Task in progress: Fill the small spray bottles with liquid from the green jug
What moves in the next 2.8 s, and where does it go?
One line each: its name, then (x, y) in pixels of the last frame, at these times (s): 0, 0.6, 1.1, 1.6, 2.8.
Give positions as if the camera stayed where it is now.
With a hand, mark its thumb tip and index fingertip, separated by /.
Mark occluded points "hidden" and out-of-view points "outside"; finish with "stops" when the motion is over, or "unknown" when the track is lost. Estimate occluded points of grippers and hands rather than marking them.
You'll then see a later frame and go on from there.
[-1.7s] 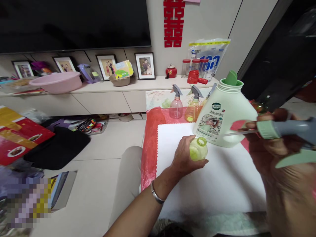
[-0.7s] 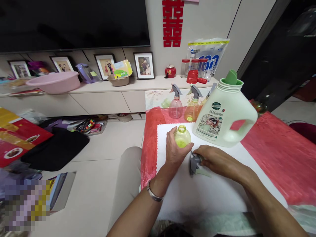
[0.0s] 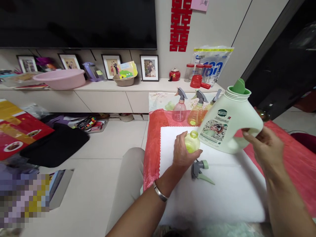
large pale green detergent jug: (229, 121) (234, 126) (269, 142) (277, 153) (271, 151)
right hand: (241, 133)/(247, 124) (245, 132)/(255, 133) (293, 142)/(294, 132) (304, 149)/(292, 135) (282, 142)/(277, 133)

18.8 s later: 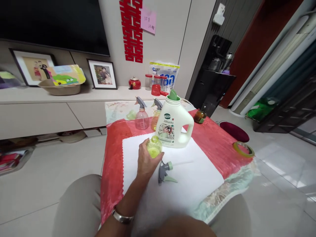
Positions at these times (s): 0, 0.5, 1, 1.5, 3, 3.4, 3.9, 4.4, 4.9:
small yellow-green spray bottle: (154, 147) (155, 147) (155, 147) (155, 148) (164, 153) stops
gray and green trigger spray head: (164, 171) (164, 171) (164, 172) (163, 173) (169, 140) (168, 139) (166, 141) stops
left hand: (160, 152)/(149, 139) (160, 152)/(149, 139) (162, 153)/(149, 139) (162, 156)/(147, 138) (170, 164)/(161, 143) (170, 165)/(162, 143) (170, 160)/(162, 139) (169, 160)/(163, 138) (170, 160)/(165, 140)

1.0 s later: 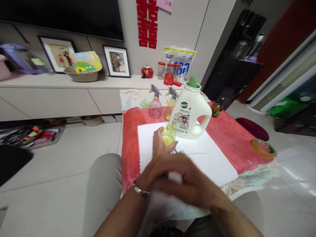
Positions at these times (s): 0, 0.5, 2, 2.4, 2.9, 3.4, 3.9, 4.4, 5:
small yellow-green spray bottle: (168, 136) (169, 136) (178, 142) stops
gray and green trigger spray head: (177, 160) (176, 160) (186, 129) (184, 128) (182, 129) (182, 129) (181, 129) (180, 128) (183, 125)
left hand: (175, 141)/(164, 127) (175, 144)/(162, 126) (183, 153)/(175, 132) (183, 153)/(175, 132) (183, 149)/(177, 128) (183, 149)/(178, 127) (183, 149)/(179, 129) (183, 149)/(178, 131) (184, 149)/(178, 128)

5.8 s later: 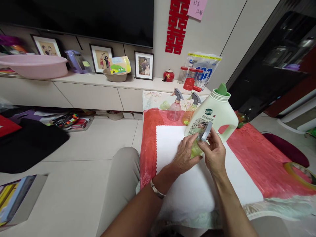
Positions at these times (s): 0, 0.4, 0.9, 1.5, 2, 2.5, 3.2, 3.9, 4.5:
gray and green trigger spray head: (206, 132) (207, 132) (208, 133) (209, 135) (206, 138) (207, 136) (204, 137) (200, 139) (202, 141)
left hand: (201, 157)/(198, 134) (200, 157)/(198, 133) (201, 155)/(198, 134) (201, 158)/(198, 135) (201, 158)/(197, 135) (200, 157)/(197, 134) (203, 142)/(201, 136) (198, 145)/(204, 137) (199, 145)/(204, 136)
right hand: (199, 141)/(208, 125) (203, 141)/(216, 128) (199, 143)/(222, 132) (208, 141)/(218, 130) (212, 148)/(206, 137) (213, 144)/(208, 149) (217, 146)/(209, 142) (190, 154)/(198, 134) (190, 153)/(196, 136)

